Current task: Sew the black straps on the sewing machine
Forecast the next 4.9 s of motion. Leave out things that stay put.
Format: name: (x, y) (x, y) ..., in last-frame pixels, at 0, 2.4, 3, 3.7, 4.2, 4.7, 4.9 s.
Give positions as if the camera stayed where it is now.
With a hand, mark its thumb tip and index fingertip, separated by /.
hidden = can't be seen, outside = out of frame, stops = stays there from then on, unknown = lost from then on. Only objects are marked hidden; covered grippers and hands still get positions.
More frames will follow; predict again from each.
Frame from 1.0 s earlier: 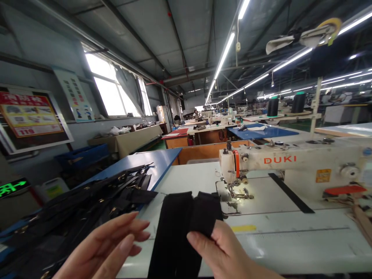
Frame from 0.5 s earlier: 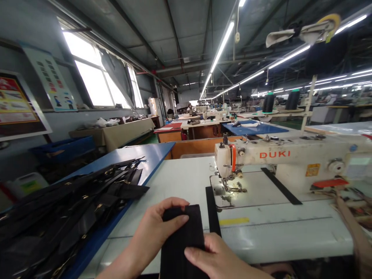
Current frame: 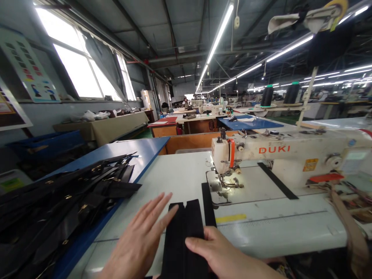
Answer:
black zippered fabric panel: hidden (217, 212) (216, 223) (216, 208) (216, 209) (220, 207) (222, 206)
black webbing strap: (208, 206) (229, 206) (229, 219) (229, 205) (230, 206) (234, 210) (236, 208)
left hand: (160, 224)/(178, 207) (215, 210)/(227, 202) (218, 221)/(229, 204) (217, 197)/(226, 190) (214, 197)/(225, 188) (225, 242)/(240, 234) (227, 244)/(239, 235)

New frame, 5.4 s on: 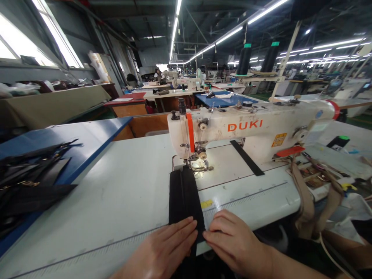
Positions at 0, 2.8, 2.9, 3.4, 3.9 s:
black zippered fabric panel: (183, 203) (180, 199) (180, 200) (179, 217) (182, 210)
black webbing strap: (196, 205) (189, 198) (189, 198) (188, 215) (191, 208)
left hand: (187, 253)/(205, 234) (184, 200)/(190, 183) (183, 199)/(189, 184) (181, 197)/(190, 187) (184, 187)/(190, 177)
right hand: (212, 241)/(204, 241) (184, 227)/(183, 223) (184, 225)/(184, 223) (188, 205)/(187, 202) (190, 193)/(189, 192)

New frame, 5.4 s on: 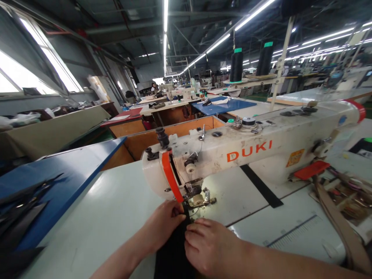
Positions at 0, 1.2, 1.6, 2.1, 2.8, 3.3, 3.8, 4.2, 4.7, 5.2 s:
black zippered fabric panel: (173, 252) (173, 260) (175, 267) (175, 271) (178, 268) (178, 261) (179, 264) (179, 264) (178, 277) outside
black webbing strap: (188, 254) (189, 263) (190, 266) (193, 269) (196, 265) (198, 259) (200, 270) (200, 273) (199, 278) outside
left hand: (180, 218)/(181, 219) (179, 214)/(180, 218) (180, 214)/(182, 219) (181, 214)/(181, 211) (187, 201)/(185, 200) (185, 199)/(187, 194) (184, 198)/(185, 195) outside/(192, 265) outside outside
right hand: (188, 254)/(189, 253) (189, 255)/(190, 254) (189, 253)/(186, 246) (189, 248)/(185, 244) (190, 245)/(187, 240) (190, 233)/(187, 231) (190, 233)/(189, 229) (198, 238)/(187, 229) outside outside

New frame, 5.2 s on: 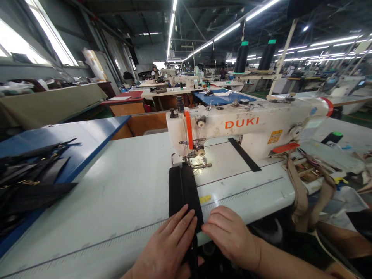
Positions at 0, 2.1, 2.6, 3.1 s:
black zippered fabric panel: (183, 200) (179, 181) (176, 168) (173, 162)
black webbing strap: (196, 201) (190, 182) (188, 170) hidden
right hand: (210, 234)/(203, 234) (195, 202)/(199, 202) (194, 182)/(194, 180) (196, 177)/(197, 179)

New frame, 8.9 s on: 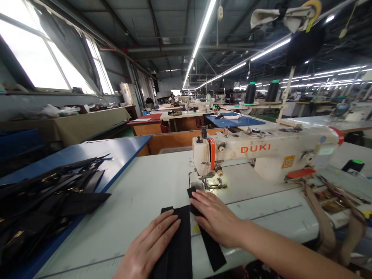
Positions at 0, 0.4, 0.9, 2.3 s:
black zippered fabric panel: (179, 246) (196, 233) (203, 222) (200, 225)
black webbing strap: (165, 242) (185, 228) (194, 216) (192, 220)
black webbing strap: (206, 230) (210, 228) (211, 222) (212, 221)
left hand: (167, 247)/(183, 224) (191, 226)/(206, 211) (200, 218)/(211, 207) (200, 216)/(210, 209)
right hand: (194, 220)/(189, 205) (202, 245)/(201, 215) (210, 235)/(199, 224) (219, 243)/(209, 233)

